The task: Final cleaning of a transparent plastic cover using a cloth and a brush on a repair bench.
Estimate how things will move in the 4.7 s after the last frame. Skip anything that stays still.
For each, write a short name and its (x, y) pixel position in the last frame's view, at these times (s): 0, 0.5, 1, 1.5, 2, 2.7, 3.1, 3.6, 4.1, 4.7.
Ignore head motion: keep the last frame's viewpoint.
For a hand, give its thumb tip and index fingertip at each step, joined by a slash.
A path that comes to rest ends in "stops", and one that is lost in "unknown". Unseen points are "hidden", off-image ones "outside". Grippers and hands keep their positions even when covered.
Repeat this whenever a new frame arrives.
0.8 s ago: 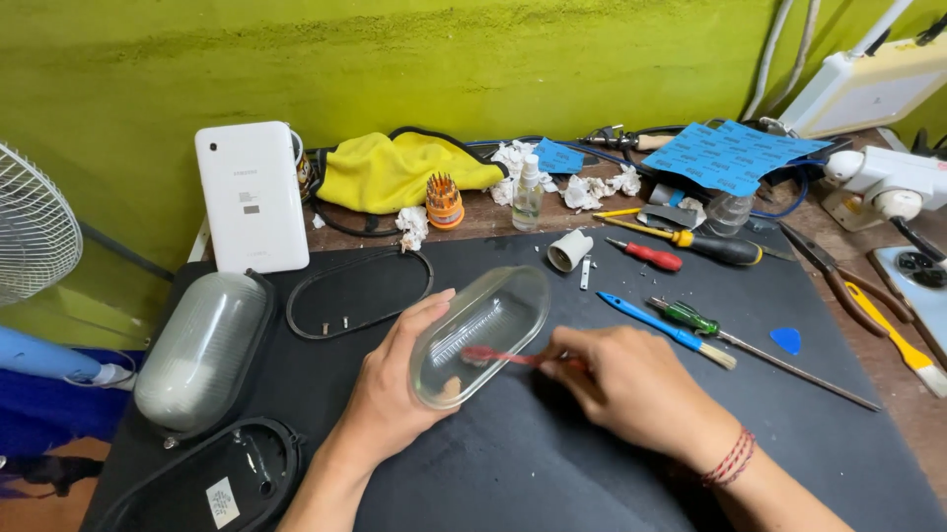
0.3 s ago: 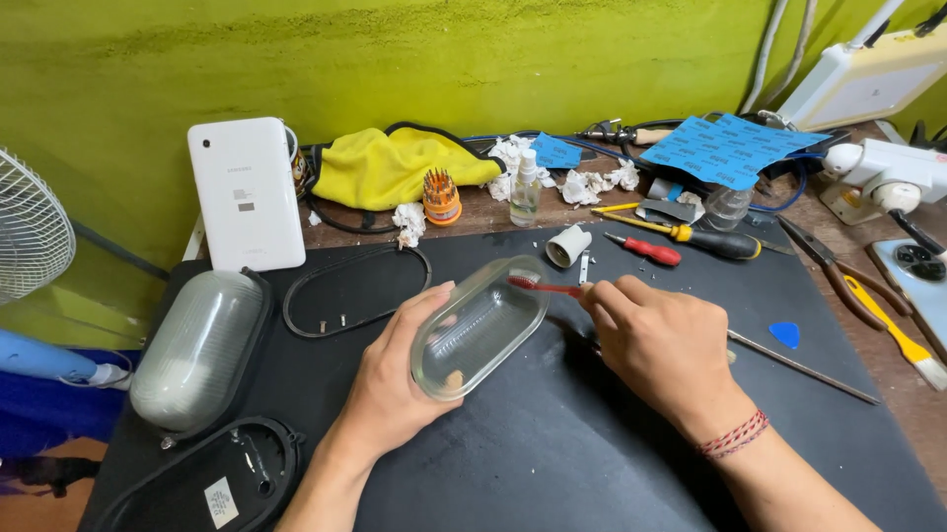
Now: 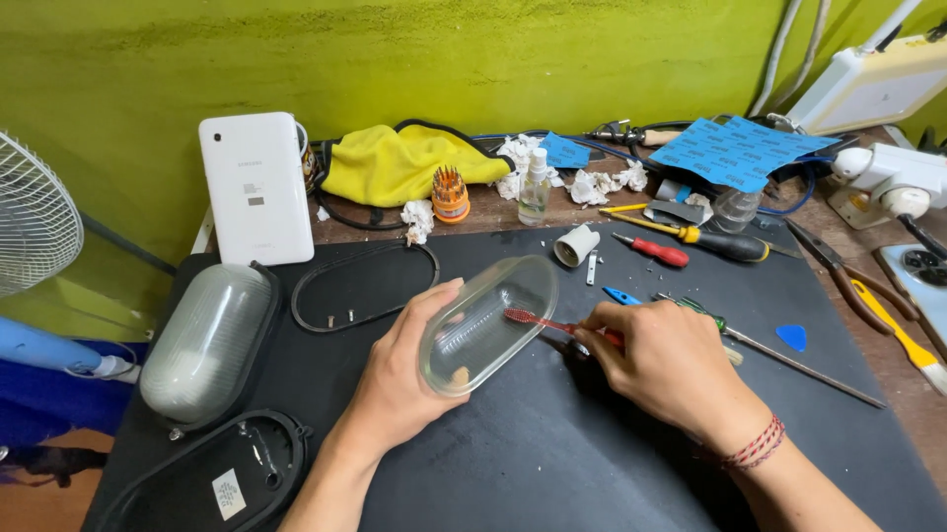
red toothbrush: (567, 327) (574, 275) (570, 306) (531, 356) (510, 390) (512, 386) (561, 320) (524, 369) (499, 386) (545, 341)
left hand: (462, 375)/(458, 294) (463, 377)/(455, 291) (469, 385)/(454, 291) (466, 389)/(455, 292) (484, 386)/(463, 306) (480, 384)/(461, 304) (477, 374)/(458, 305) (477, 372)/(460, 304) (453, 353)/(454, 296) (443, 349)/(466, 302)
right hand: (579, 333)/(591, 343) (599, 270)/(606, 291) (586, 315)/(608, 327) (552, 358)/(544, 362) (534, 398)/(545, 406) (532, 394)/(546, 401) (583, 329)/(600, 338) (546, 382)/(576, 386) (518, 400)/(539, 402) (560, 353)/(574, 352)

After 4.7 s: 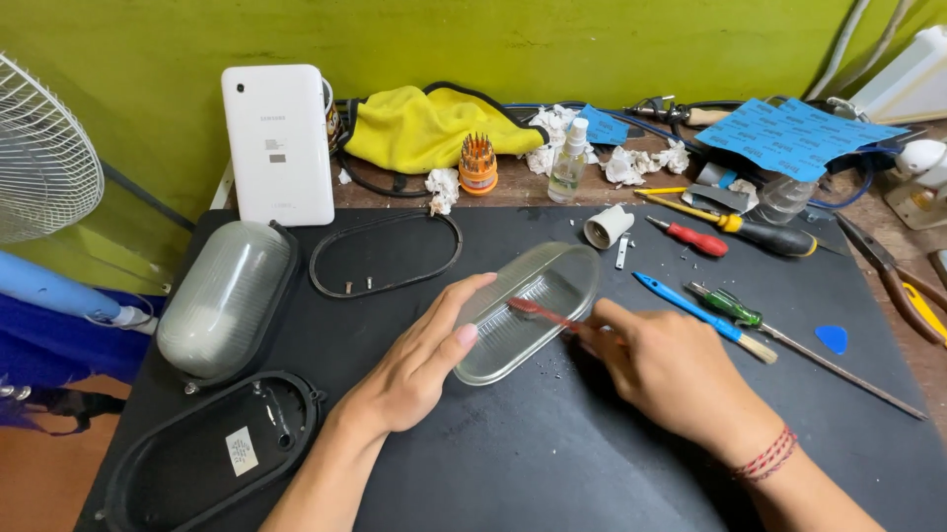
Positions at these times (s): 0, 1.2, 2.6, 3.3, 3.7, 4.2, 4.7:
clear oval plastic cover: (525, 312) (538, 286) (482, 289) stops
red toothbrush: (570, 325) (578, 288) (527, 331) (554, 307) (552, 328) (565, 326) (536, 347)
left hand: (467, 325)/(492, 278) (482, 352)/(493, 260) (474, 346)/(454, 245) (479, 335)/(461, 241) stops
right hand: (585, 339)/(599, 339) (600, 298)/(587, 241) (561, 369)/(526, 323) (608, 339)/(562, 302) (590, 357)/(555, 327) (598, 352)/(569, 325) (568, 368)/(534, 346)

